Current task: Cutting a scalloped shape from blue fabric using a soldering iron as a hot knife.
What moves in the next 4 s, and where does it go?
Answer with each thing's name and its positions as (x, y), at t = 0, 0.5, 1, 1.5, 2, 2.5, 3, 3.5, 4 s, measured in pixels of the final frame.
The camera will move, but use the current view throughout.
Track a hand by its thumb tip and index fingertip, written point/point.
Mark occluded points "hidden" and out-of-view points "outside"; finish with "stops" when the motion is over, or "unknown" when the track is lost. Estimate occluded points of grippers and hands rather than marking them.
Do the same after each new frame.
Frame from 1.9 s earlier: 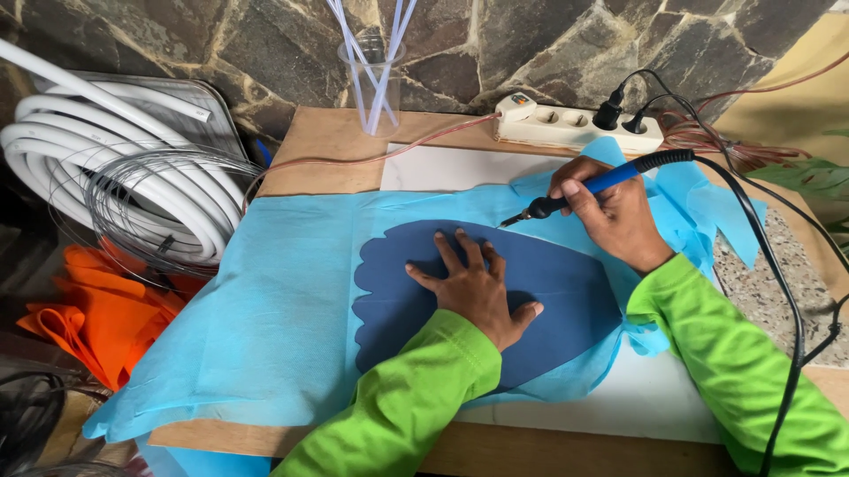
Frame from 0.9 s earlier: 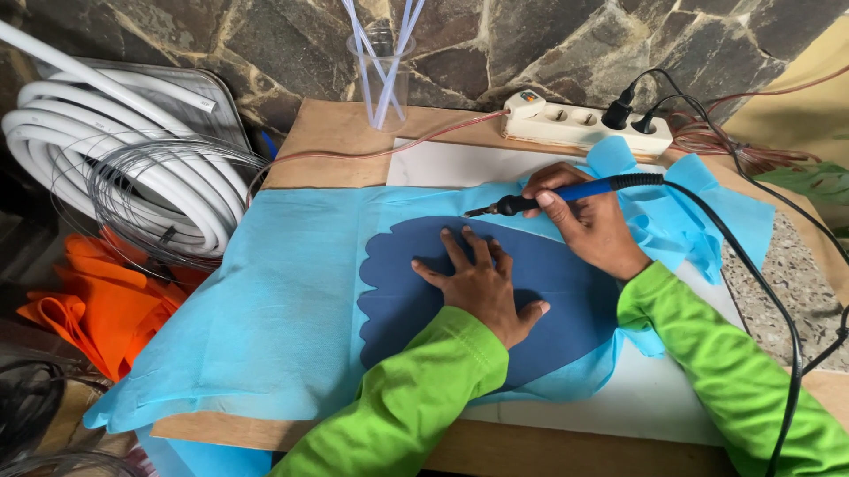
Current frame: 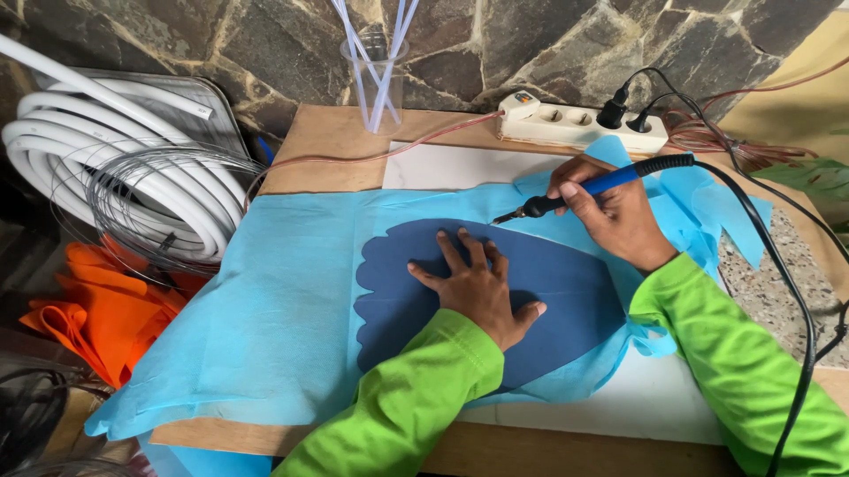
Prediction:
blue and black soldering iron: (586, 189) (598, 185) (552, 204) (492, 208) (514, 140) (481, 166) (477, 166) (481, 165) (491, 163)
right hand: (561, 180)/(557, 199) (570, 178)/(567, 200) (535, 213)/(517, 198) (486, 223)/(488, 218) (493, 151)/(471, 137) (465, 161)/(453, 174) (463, 161)/(451, 173) (465, 158)/(456, 174) (474, 156)/(467, 169)

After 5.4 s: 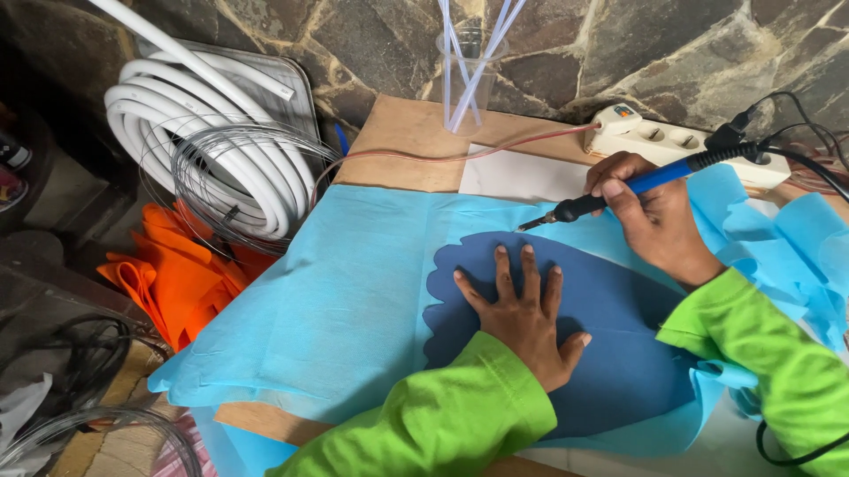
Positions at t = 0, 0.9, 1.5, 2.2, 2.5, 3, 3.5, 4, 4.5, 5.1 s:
blue and black soldering iron: (626, 189) (662, 187) (579, 188) (566, 196) (579, 192) (596, 188) (611, 187) (629, 183) (647, 174) (539, 226)
right hand: (608, 179)/(600, 193) (639, 178)/(627, 196) (556, 192)/(553, 187) (541, 201)/(540, 197) (550, 197)/(551, 193) (564, 193)/(566, 192) (577, 190)/(582, 190) (594, 188)/(597, 190) (618, 184)/(614, 167) (527, 238)/(523, 227)

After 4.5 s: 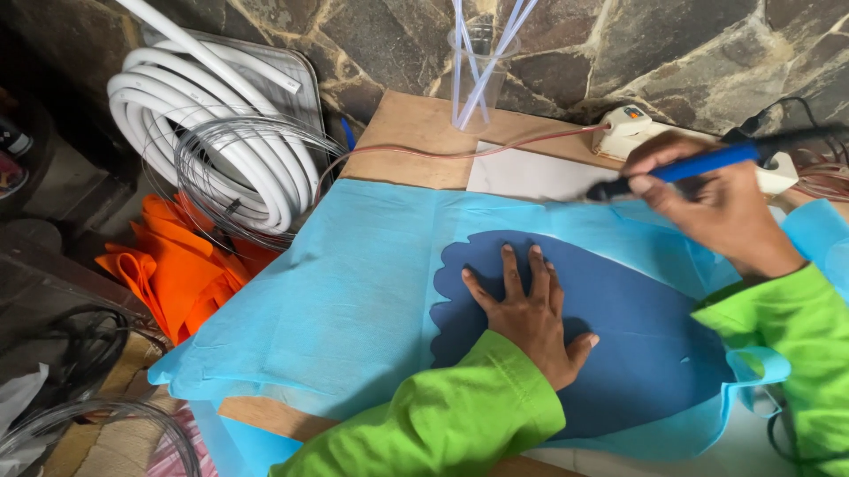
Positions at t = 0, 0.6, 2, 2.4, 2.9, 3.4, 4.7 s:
blue and black soldering iron: (663, 175) (551, 224) (563, 218) (551, 226) (548, 229) stops
left hand: (596, 335)/(550, 265) (586, 339)/(548, 268) (576, 340)/(540, 271) stops
right hand: (634, 185)/(629, 166) (538, 236)/(535, 226) (536, 207)/(529, 210) (523, 215)/(515, 223) (518, 218)/(513, 226) stops

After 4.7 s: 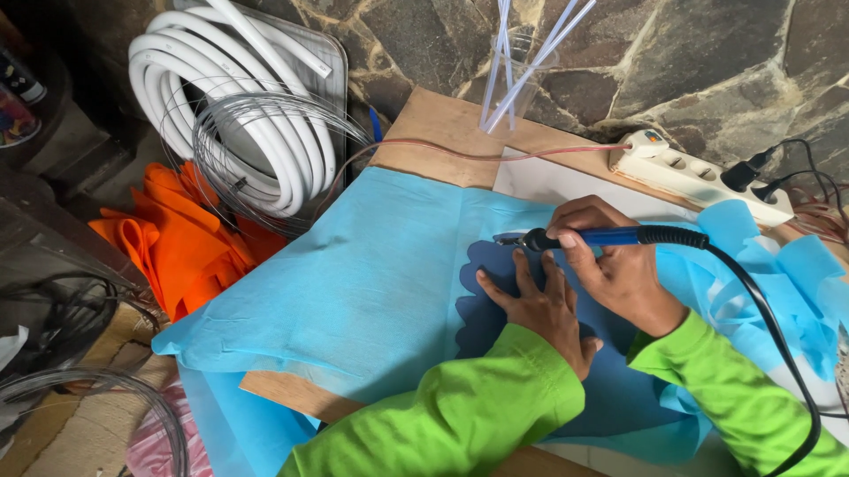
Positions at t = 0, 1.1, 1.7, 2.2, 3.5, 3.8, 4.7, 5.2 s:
blue and black soldering iron: (592, 237) (590, 232) (588, 233) (754, 290) (712, 409) stops
dark blue scalloped template: (577, 339) (577, 339) (577, 339) (584, 335) (597, 353) (598, 355) (596, 352) (606, 360)
light blue fabric sheet: (415, 291) (415, 291) (415, 291) (415, 291) (426, 310) (423, 310) (423, 305) (429, 307)
left hand: (591, 342)/(562, 278) (590, 342)/(561, 279) (592, 343)/(562, 279) (598, 339)/(560, 271) (576, 352)/(551, 290) (541, 352)/(528, 293) (539, 356)/(526, 285) (512, 441)/(526, 339)
right hand: (562, 223)/(554, 234) (559, 220)/(549, 232) (557, 221)/(550, 229) (748, 308)/(715, 276) (744, 438)/(700, 415) (713, 438)/(695, 410) (702, 435)/(691, 401) (702, 438)/(694, 406)

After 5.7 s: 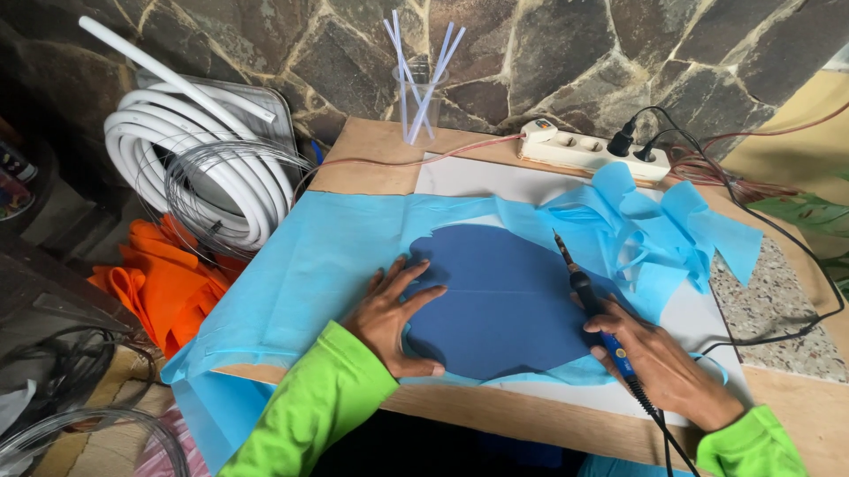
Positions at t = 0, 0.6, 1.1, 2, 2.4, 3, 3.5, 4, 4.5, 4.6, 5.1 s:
blue and black soldering iron: (602, 326) (600, 324) (603, 327) (486, 214) (480, 218) (471, 218) (463, 224) (465, 232) stops
left hand: (437, 372)/(444, 289) (437, 368)/(441, 291) (478, 329)/(462, 282) (467, 326)/(458, 281) (466, 323)/(458, 280) (465, 324)/(456, 281) (465, 324)/(456, 281) (468, 326)/(456, 283) (469, 325)/(455, 286) (470, 325)/(455, 285) (471, 334)/(456, 294)
right hand: (597, 351)/(589, 327) (595, 353)/(587, 329) (601, 350)/(589, 329) (468, 212)/(468, 210) (461, 214)/(463, 213) (449, 216)/(452, 217) (442, 223)/(446, 221) (444, 231)/(446, 231) stops

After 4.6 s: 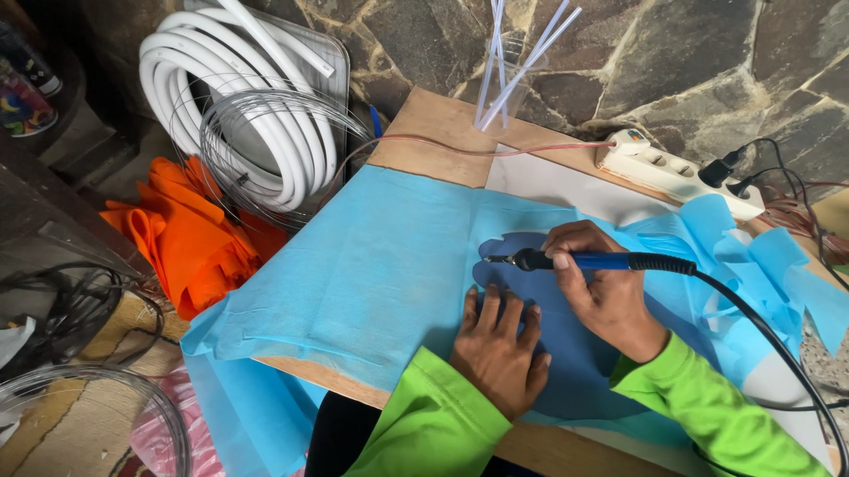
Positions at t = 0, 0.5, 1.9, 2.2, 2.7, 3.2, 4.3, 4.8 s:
blue and black soldering iron: (584, 261) (587, 259) (582, 267) (582, 272) (576, 275) (577, 280) (595, 290) (601, 288)
left hand: (549, 357)/(534, 307) (547, 367)/(534, 317) (548, 375)/(535, 325) (548, 375)/(537, 332) (548, 374)/(538, 329) (549, 373)/(537, 327) (549, 391)/(539, 332) (548, 391)/(538, 334)
right hand: (562, 254)/(556, 254) (563, 254)/(557, 253) (554, 260)/(552, 256) (554, 265)/(552, 261) (550, 269)/(548, 265) (547, 273)/(546, 271) (562, 283)/(560, 285) (569, 281)/(568, 284)

